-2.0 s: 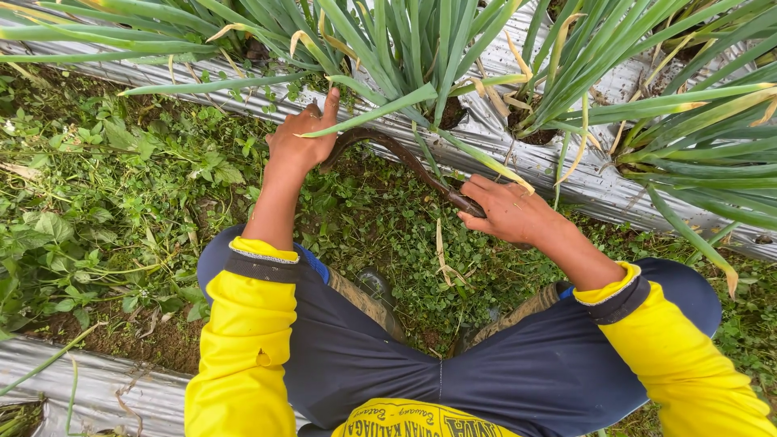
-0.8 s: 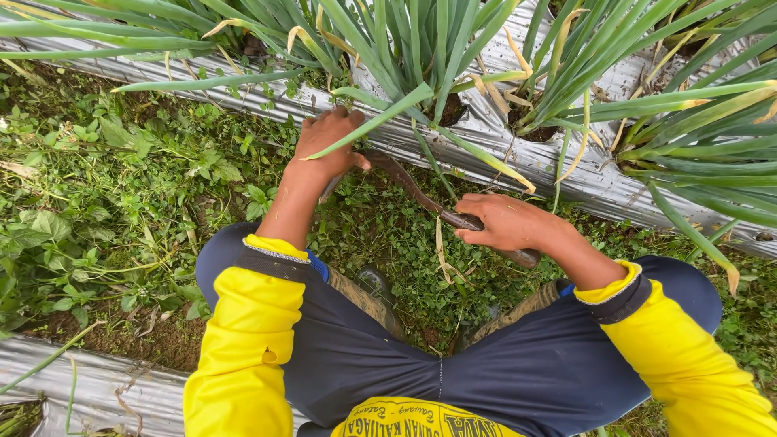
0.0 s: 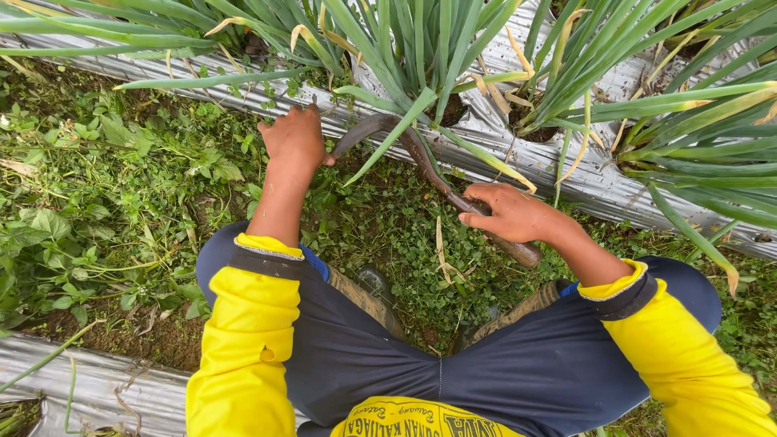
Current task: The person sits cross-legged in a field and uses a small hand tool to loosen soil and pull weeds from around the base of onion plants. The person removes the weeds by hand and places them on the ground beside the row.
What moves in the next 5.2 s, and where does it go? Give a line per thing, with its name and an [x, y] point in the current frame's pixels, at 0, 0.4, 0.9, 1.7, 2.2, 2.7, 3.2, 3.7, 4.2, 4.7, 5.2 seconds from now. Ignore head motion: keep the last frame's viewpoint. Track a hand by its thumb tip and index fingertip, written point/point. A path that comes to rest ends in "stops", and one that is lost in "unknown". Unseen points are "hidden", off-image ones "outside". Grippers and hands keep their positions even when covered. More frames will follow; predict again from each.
curved sickle with wooden handle: [435, 180] [445, 176] [461, 210] [533, 177] [422, 158] [311, 54] [340, 8] [329, 12] [304, 21] [273, 33] [273, 33]
left hand: [325, 158]/[311, 118] [306, 141]/[306, 115] [319, 117]/[325, 94] [356, 108]/[351, 89] [300, 111]/[299, 110] [317, 101]/[333, 91] [297, 89]/[318, 79] [292, 75]/[320, 41] [301, 95]/[332, 56] [281, 70]/[315, 40] [274, 54]/[299, 38]
right hand: [467, 213]/[465, 205] [468, 215]/[472, 203] [466, 234]/[470, 225] [438, 234]/[465, 223] [405, 219]/[404, 198] [367, 143]/[392, 140] [381, 125]/[400, 109] [357, 100]/[371, 76] [355, 88]/[363, 84] [351, 122]/[356, 118] [321, 126]/[326, 121]

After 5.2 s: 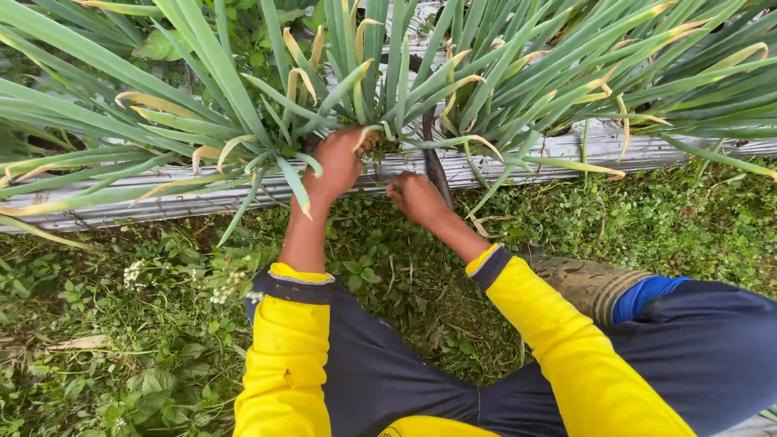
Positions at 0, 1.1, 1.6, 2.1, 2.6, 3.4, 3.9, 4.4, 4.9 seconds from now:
left hand: [357, 154]/[374, 134] [357, 140]/[378, 132] [352, 141]/[373, 135] [353, 139]/[373, 134] [353, 139]/[372, 136] stops
right hand: [389, 195]/[389, 190] [370, 145]/[374, 141] [375, 153]/[372, 155] [393, 168]/[383, 162] [389, 210]/[381, 211] [388, 164]/[400, 155] [392, 149]/[399, 157] [408, 147]/[406, 149] [398, 200]/[396, 193]

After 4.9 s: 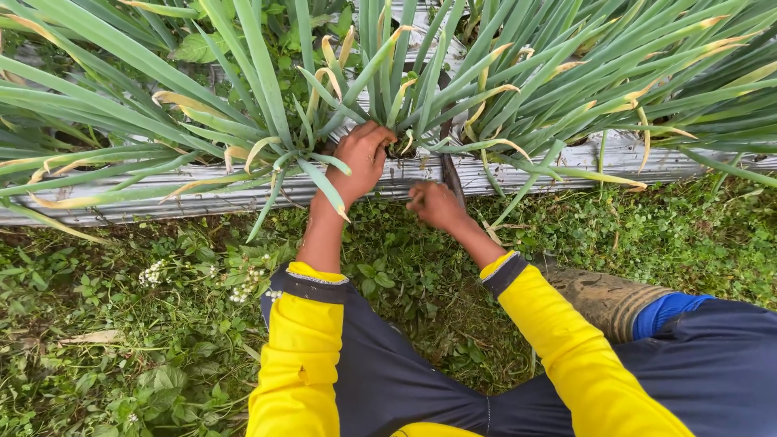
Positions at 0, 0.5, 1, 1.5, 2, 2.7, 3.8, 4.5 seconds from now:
right hand: [413, 207]/[411, 200] [417, 153]/[420, 156] [416, 153]/[420, 158] [416, 149]/[422, 155] [418, 155]/[419, 158] [417, 150]/[420, 152] [415, 156]/[420, 142] [434, 142]/[434, 146]

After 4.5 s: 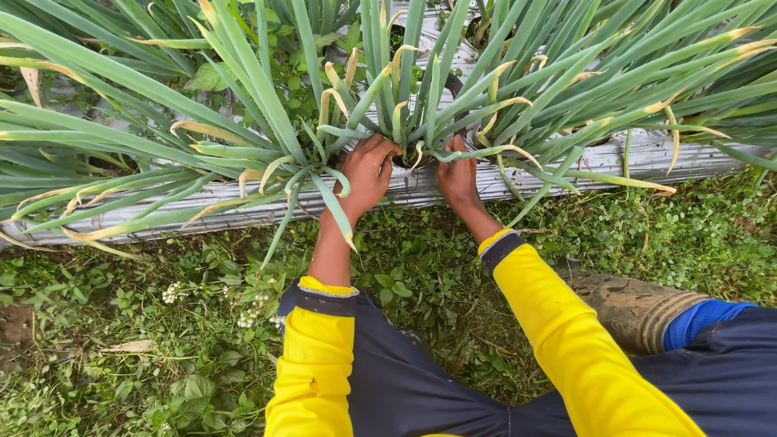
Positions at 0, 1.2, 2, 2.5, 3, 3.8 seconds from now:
small weed clump with muddy roots: hidden [412, 161] [412, 161] [423, 168] [420, 170] [426, 180]
right hand: [444, 149]/[444, 154] [450, 153]/[455, 159] [453, 173]/[464, 191] [441, 190]/[445, 178] [427, 182]/[430, 193] [431, 193]/[430, 210]

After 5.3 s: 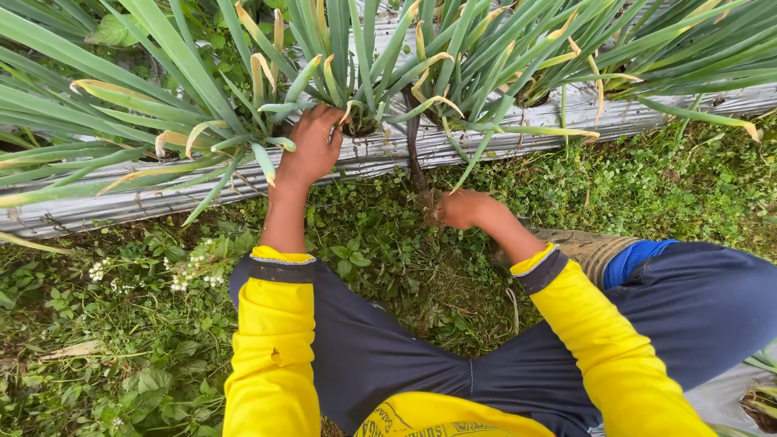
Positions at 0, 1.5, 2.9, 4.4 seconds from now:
left hand: [338, 131]/[346, 124] [335, 121]/[349, 117] [321, 125]/[317, 107] [335, 129]/[317, 109]
right hand: [443, 220]/[445, 220] [481, 229]/[453, 227] [374, 124]/[335, 86] [366, 114]/[327, 83]

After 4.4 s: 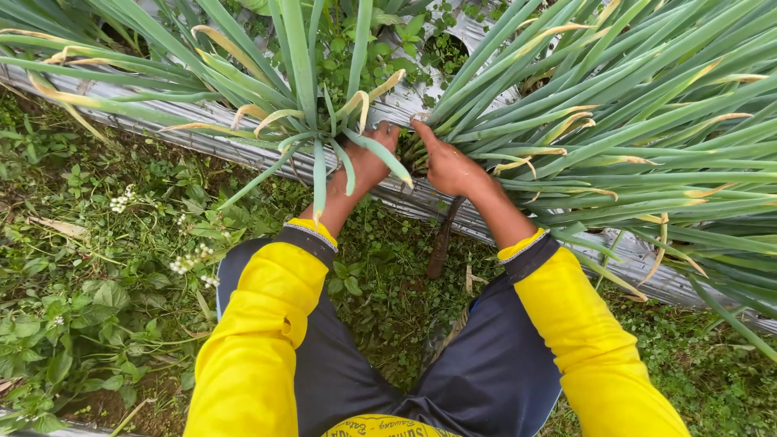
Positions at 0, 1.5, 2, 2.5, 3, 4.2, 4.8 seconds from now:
left hand: [397, 161]/[391, 136] [389, 137]/[392, 141] [368, 215]/[354, 191] [401, 138]/[402, 140] [398, 140]/[397, 144] [386, 145]/[384, 149] [392, 142]/[391, 143]

